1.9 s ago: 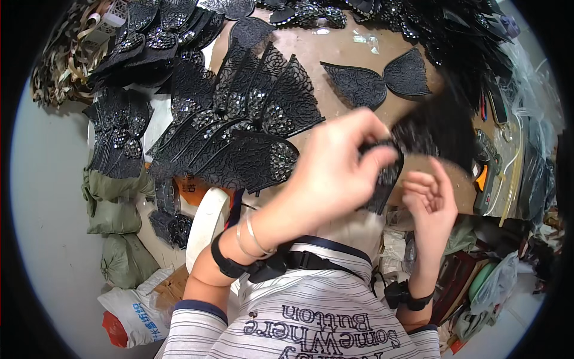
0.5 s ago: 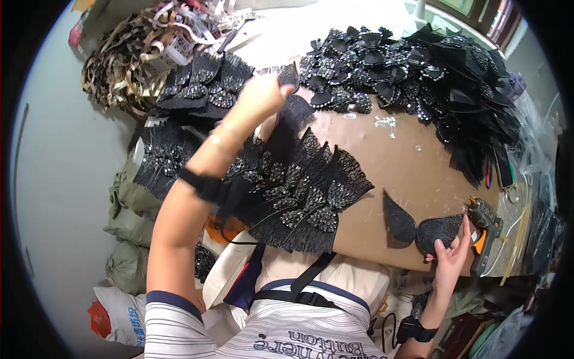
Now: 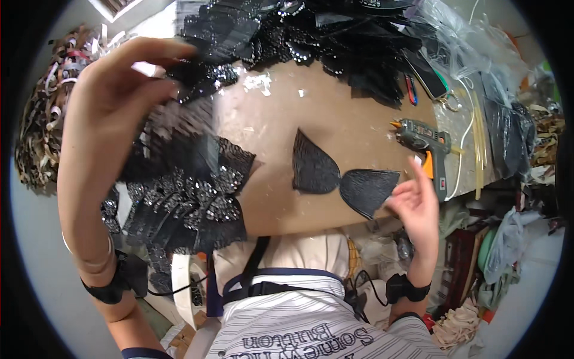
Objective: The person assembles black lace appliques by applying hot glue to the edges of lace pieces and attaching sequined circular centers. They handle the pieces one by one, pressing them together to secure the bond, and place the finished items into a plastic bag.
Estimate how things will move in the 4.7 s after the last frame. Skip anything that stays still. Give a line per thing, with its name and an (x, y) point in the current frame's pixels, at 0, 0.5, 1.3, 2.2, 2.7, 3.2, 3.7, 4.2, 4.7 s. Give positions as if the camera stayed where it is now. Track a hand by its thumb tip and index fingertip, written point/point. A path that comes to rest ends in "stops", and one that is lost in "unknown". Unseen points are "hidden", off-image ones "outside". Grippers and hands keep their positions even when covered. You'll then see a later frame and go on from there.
black lace wing piece: (179, 97) (359, 125) (347, 137) stops
hot glue gun: (427, 140) (442, 140) (414, 168) (406, 162) (409, 161) (433, 196) (388, 216) (400, 211) (412, 206)
left hand: (162, 90)/(183, 51) (357, 147)/(365, 136) (318, 160)/(324, 136) (322, 173)/(327, 148) (321, 177)/(327, 152) (314, 192)/(316, 174) (313, 193)/(314, 181) (315, 193)/(319, 180) (311, 192)/(312, 182)
right hand: (394, 200)/(411, 161) (438, 178)/(448, 164) (407, 223)/(410, 182) (401, 202)/(405, 190) (402, 200)/(408, 190) (421, 254)/(422, 219) (380, 252)/(383, 242) (393, 246)/(398, 235) (401, 248)/(407, 220)

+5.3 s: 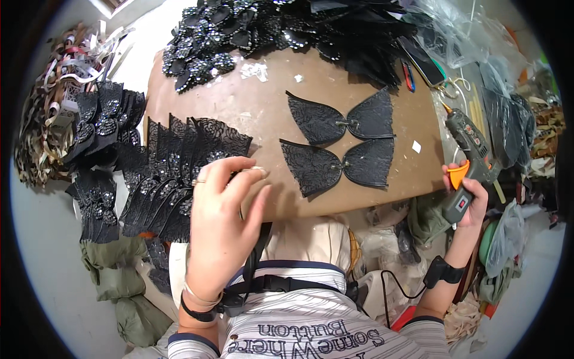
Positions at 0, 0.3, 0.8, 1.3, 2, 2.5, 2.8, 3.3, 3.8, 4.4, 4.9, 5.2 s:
hot glue gun: (473, 145) (456, 132) (453, 129) stops
small sequined bow: hidden hidden (195, 55) (361, 161) (348, 122) stops
small sequined bow: hidden hidden hidden hidden hidden hidden hidden (298, 37) (321, 83) (345, 167) stops
left hand: (262, 192)/(260, 176) (171, 89)/(168, 90) (203, 66)/(202, 48) (343, 173)/(333, 164) (333, 126)/(323, 118) (333, 144)/(346, 120) (338, 158)/(339, 128) (343, 149)/(345, 123) (307, 78)/(319, 80) (329, 172)/(316, 149) (318, 179)/(323, 170) (331, 194)/(337, 170)
right hand: (465, 181)/(460, 161) (460, 145)/(456, 154) (420, 130)/(415, 115) (386, 176)/(388, 162) (364, 123)/(375, 122) (361, 126)/(376, 123) (363, 127)/(378, 126) (310, 49)/(306, 40) (367, 76)/(353, 70) (363, 169)/(370, 158) (357, 170)/(363, 164) (361, 169)/(367, 171)

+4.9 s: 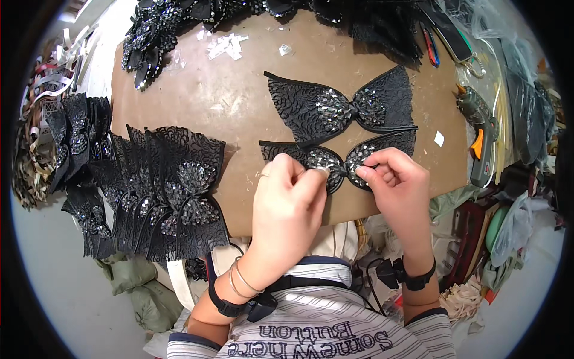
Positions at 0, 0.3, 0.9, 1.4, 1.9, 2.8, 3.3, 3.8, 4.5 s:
black lace bow with sequined center: hidden hidden hidden hidden (129, 197) (114, 230) (137, 244) (151, 246) (142, 240)
left hand: (313, 183)/(318, 174) (330, 201)/(337, 172) (338, 190)/(342, 167) (215, 261)/(206, 251) (124, 202)/(118, 195) (105, 259)/(100, 242) (146, 272)/(141, 260) (147, 269)/(142, 254) (136, 253)/(124, 240)
right hand: (363, 169)/(370, 162) (368, 167)/(376, 170) (367, 161)/(372, 160) (388, 144)/(396, 136) (173, 203)/(178, 200) (99, 240)/(98, 227) (112, 263)/(104, 242) (139, 268)/(125, 249) (134, 255)/(105, 231)

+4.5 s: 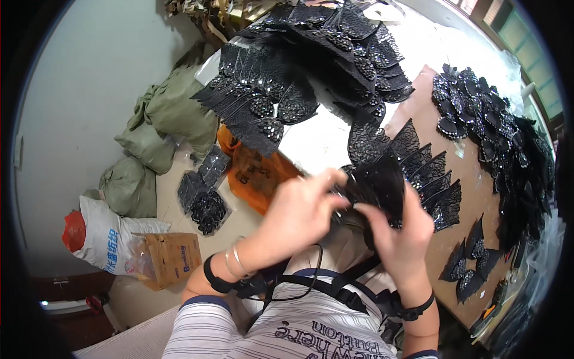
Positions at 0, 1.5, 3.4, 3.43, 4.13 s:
black lace bow with sequined center: (361, 162) (364, 207) hidden hidden hidden
black lace bow with sequined center: hidden hidden (379, 179) (377, 178) (390, 196)
left hand: (333, 200)/(335, 179) (370, 228)/(363, 200) (374, 178)/(366, 169) (373, 177)/(366, 168) (384, 224)/(382, 179)
right hand: (369, 212)/(392, 175) (374, 203)/(377, 186) (408, 200)/(408, 186) (405, 201)/(405, 185) (394, 198)/(397, 184)

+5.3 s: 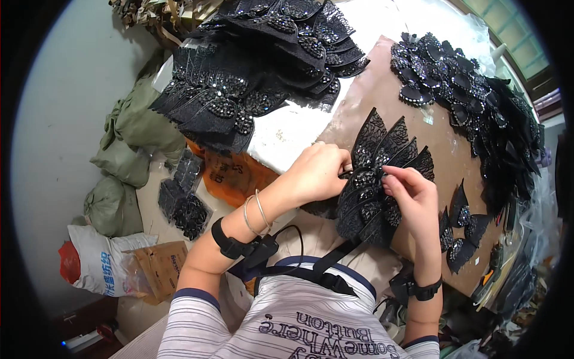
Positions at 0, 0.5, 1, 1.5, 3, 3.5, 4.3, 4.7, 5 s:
black lace bow with sequined center: (353, 172) (345, 180) (331, 182) (310, 179) hidden hidden hidden hidden hidden
black lace bow with sequined center: hidden hidden hidden hidden (358, 165) (350, 178) (326, 177) (318, 173) (308, 156)
left hand: (344, 176)/(344, 163) (338, 197)/(334, 181) (326, 203)/(316, 191) (311, 196)/(297, 182) (356, 175)/(350, 164) (350, 191)/(346, 175) (319, 196)/(323, 185) (309, 185)/(307, 177) (303, 166)/(296, 159)
right hand: (390, 179)/(385, 171) (357, 163)/(355, 151) (339, 177)/(341, 163) (315, 168)/(317, 155) (384, 177)/(375, 157) (356, 178)/(360, 168) (332, 177)/(333, 169) (321, 155)/(317, 152) (322, 148)/(325, 138)

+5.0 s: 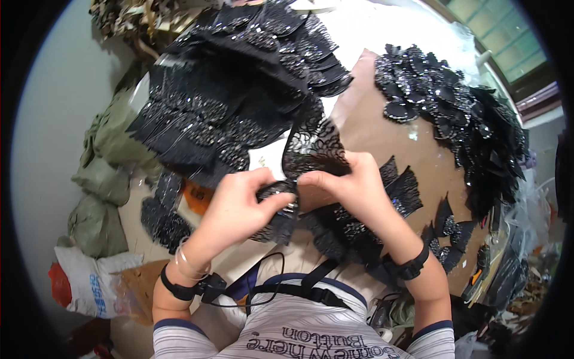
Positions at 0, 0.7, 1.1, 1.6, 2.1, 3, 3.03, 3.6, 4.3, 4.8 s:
black lace bow with sequined center: (390, 229) (390, 229) (390, 229) (390, 229) (390, 229) (390, 229) (390, 229) (390, 222) (360, 257) hidden
black lace bow with sequined center: hidden hidden (362, 229) hidden hidden (364, 224) (363, 225) (333, 208) (360, 236) (349, 240)
black lace bow with sequined center: (292, 181) (270, 156) stops
black lace bow with sequined center: hidden (356, 207) (347, 199) (350, 225) (352, 230) hidden hidden hidden hidden hidden
left hand: (289, 195)/(280, 188) (350, 211)/(343, 196) (337, 212)/(335, 196) (347, 235)/(338, 220) (343, 245)/(340, 234) (352, 223)/(352, 210) (354, 224)/(353, 211) (332, 223)/(326, 208) (352, 249)/(340, 237) (345, 252)/(335, 243)
right hand: (307, 177)/(310, 165) (383, 199)/(383, 193) (357, 218)/(354, 202) (355, 227)/(360, 214) (364, 228)/(369, 213) (402, 219)/(399, 211) (398, 222)/(395, 214) (373, 231)/(377, 219) (368, 236)/(373, 222) (358, 227)/(361, 219)

